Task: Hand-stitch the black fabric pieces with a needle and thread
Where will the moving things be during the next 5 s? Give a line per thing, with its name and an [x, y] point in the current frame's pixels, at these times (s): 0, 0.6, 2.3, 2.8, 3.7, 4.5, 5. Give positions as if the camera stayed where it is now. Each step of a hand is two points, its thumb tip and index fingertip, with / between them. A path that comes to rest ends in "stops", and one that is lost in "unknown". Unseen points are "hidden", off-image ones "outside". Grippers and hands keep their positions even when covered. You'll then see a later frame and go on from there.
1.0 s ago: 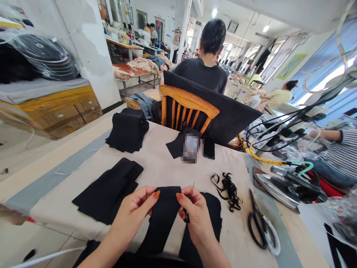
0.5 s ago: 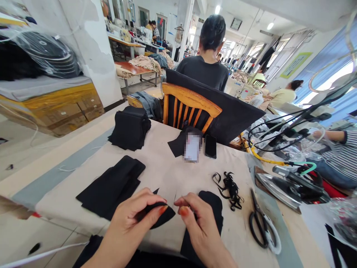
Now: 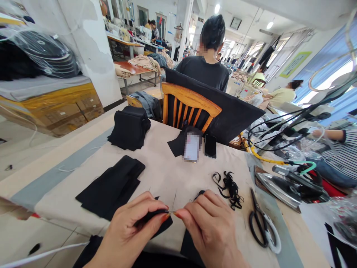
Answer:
black fabric cuff piece: [158, 222] [158, 220] hidden hidden outside outside [176, 232]
needle-tipped metal awl: [173, 212] [173, 209] hidden hidden [207, 242] [189, 239] [178, 212]
right hand: [180, 208]/[185, 217] [180, 206]/[187, 217] [191, 166]/[187, 167] [196, 144]/[191, 141] [176, 259]/[184, 261] [204, 238]/[195, 251] [188, 210]/[185, 224]

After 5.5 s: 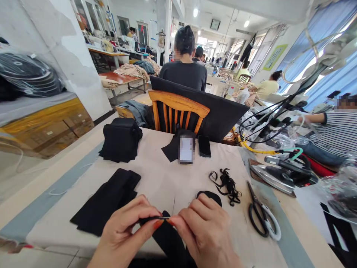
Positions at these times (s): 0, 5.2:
right hand: [176, 212]/[183, 228] [186, 154]/[182, 145]

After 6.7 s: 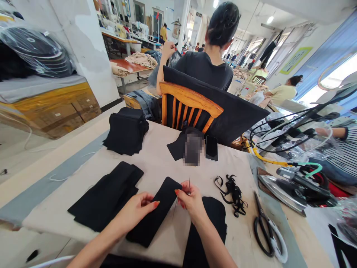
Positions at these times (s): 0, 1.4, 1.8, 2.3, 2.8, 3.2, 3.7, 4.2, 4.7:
black fabric cuff piece: [155, 212] [112, 215] [100, 204] [105, 205] [104, 208] stops
needle-tipped metal awl: [189, 188] [161, 192] [134, 170] [136, 187] [117, 191] [119, 186] [134, 193] [125, 185] [114, 193]
left hand: [161, 204]/[156, 203] [108, 201]/[115, 199] [102, 178]/[109, 176] [114, 181]/[125, 167] [114, 184]/[125, 168] [113, 182]/[124, 168] [115, 183]/[128, 170] stops
right hand: [175, 189]/[181, 191] [143, 195]/[146, 192] [128, 175]/[127, 174] [129, 185]/[125, 186] [119, 194]/[114, 189] [123, 189]/[120, 181] [133, 192]/[129, 189] [125, 192]/[122, 190] [122, 190]/[118, 186]

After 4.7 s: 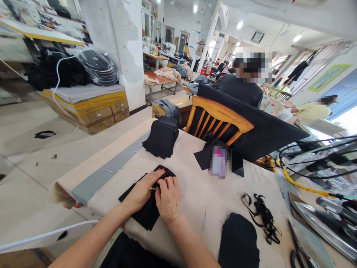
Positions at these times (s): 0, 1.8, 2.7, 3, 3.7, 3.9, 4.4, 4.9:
needle-tipped metal awl: [155, 189] [161, 203] [159, 189] [160, 190] [167, 180] [171, 177] [169, 173] [171, 169]
left hand: [155, 182]/[164, 172] [155, 185]/[165, 173] [155, 184]/[166, 174] [159, 184]/[167, 173] [167, 198]/[169, 171] [164, 190]/[173, 173] [169, 194]/[169, 181] [168, 180]/[167, 167]
right hand: [161, 188]/[158, 184] [161, 186]/[161, 187] [163, 190]/[160, 187] [166, 191]/[163, 190] [168, 181]/[167, 174] [169, 181]/[167, 177] [171, 179]/[167, 174] [173, 176]/[171, 173]

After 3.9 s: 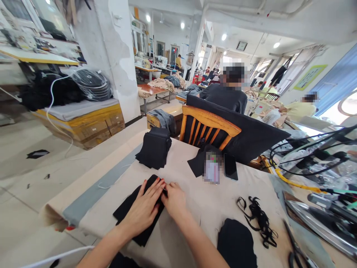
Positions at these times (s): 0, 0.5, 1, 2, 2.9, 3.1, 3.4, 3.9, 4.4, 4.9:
black fabric cuff piece: [237, 246] [237, 246] [237, 246] [237, 246] [237, 246] [237, 246] [237, 246] [237, 246] [232, 258] [224, 229]
needle-tipped metal awl: [165, 188] [163, 184] [165, 180] hidden hidden hidden [254, 205] [235, 227] [231, 225] [261, 237]
left hand: [159, 202]/[166, 184] [164, 206]/[164, 192] [162, 191]/[162, 178] [214, 217]/[220, 221] [219, 227]/[224, 223] [221, 222]/[226, 224] [216, 209]/[218, 207] [218, 223]/[215, 213] [222, 226]/[219, 217] [231, 230]/[219, 201]
right hand: [164, 193]/[162, 189] [166, 190]/[162, 185] [168, 187]/[165, 184] [226, 174]/[219, 170] [216, 168]/[211, 166] [228, 171]/[223, 169] [247, 203]/[241, 200] [235, 229]/[229, 230] [228, 237]/[232, 242] [246, 240]/[243, 235]

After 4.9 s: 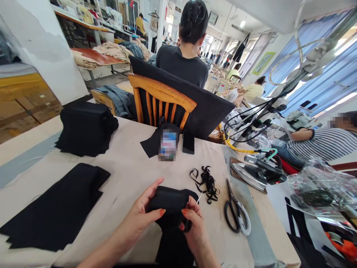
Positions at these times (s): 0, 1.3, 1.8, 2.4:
black fabric cuff piece: [169, 205] [156, 195] stops
needle-tipped metal awl: [197, 203] hidden [167, 199] [178, 185]
left hand: [166, 207]/[163, 181] [154, 193]/[157, 185] [147, 194]/[150, 192] [148, 189]/[148, 185]
right hand: [183, 211]/[183, 206] [165, 196]/[158, 193] [157, 196]/[160, 202] [160, 188]/[162, 192]

